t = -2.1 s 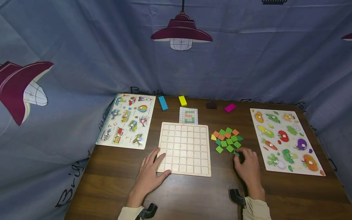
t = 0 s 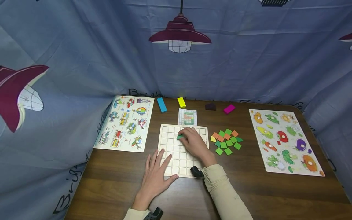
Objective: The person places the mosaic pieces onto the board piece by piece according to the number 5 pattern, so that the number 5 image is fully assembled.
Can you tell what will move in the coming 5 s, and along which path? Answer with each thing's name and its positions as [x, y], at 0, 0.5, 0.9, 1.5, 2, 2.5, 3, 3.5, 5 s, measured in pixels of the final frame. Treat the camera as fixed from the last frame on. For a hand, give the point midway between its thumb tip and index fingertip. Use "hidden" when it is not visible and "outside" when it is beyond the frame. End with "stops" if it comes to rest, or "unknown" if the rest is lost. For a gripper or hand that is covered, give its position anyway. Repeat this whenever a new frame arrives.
orange square tile: [235, 133] [235, 133] [235, 133] [235, 133] [235, 133] [235, 133] [235, 133] [234, 133] [215, 138]
right hand: [182, 137] [179, 136] [179, 137] [192, 141] [234, 154] [234, 154] [236, 148] [239, 132] [220, 140]

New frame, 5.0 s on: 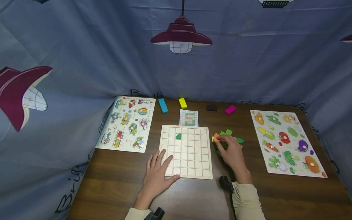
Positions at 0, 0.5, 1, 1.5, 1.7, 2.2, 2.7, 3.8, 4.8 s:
orange square tile: [216, 139] [196, 142] [178, 142] stops
orange square tile: [228, 137] [228, 137] [228, 137] [228, 137] [228, 137] [228, 137] [229, 137] [232, 135] [178, 147]
right hand: [221, 141] [199, 144] [180, 143] [180, 144] [181, 145] [212, 141] [234, 138] [238, 135] [181, 151]

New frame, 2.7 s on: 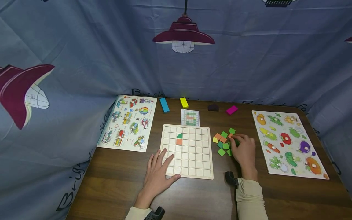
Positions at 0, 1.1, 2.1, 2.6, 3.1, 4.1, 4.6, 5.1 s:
orange square tile: [230, 137] [234, 135] [180, 147] stops
orange square tile: [223, 139] [223, 139] [223, 139] [223, 139] [223, 139] [229, 137] [229, 137] [214, 138]
right hand: [236, 138] [239, 135] [182, 151] [181, 151] [207, 144] [235, 139] [234, 137] [217, 141]

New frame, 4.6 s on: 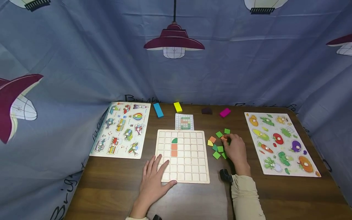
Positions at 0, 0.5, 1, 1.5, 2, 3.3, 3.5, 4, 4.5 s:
orange square tile: [224, 139] [209, 141] [183, 153] stops
orange square tile: [213, 139] [213, 139] [213, 139] [213, 139] [213, 139] [212, 136] [211, 134] [211, 134] [195, 149]
right hand: [228, 139] [212, 143] [185, 154] [183, 156] [182, 155] [218, 138] [216, 137] [216, 136] [200, 150]

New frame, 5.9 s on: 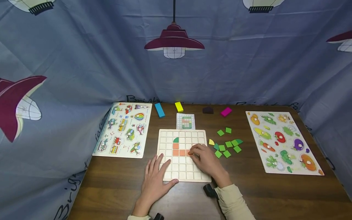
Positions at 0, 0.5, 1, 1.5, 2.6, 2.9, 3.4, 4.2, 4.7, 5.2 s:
light green square tile: [227, 154] [227, 154] [226, 154] [228, 154] [225, 152] [208, 145] [184, 140] stops
right hand: [193, 156] [227, 156] [231, 156] [232, 158] [230, 156] [213, 148] [187, 142] [184, 142] [203, 146] [222, 160]

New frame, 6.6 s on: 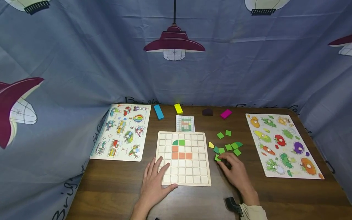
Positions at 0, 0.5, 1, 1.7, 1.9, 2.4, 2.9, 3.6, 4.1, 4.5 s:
light green square tile: [218, 158] [203, 151] [190, 143] stops
light green square tile: [237, 152] [237, 152] [237, 152] [237, 152] [237, 152] [237, 152] [237, 152] [237, 151] [224, 148] [200, 143]
right hand: [222, 161] [207, 153] [192, 145] [190, 145] [191, 145] [214, 145] [241, 154] [243, 155] [229, 151] [204, 146]

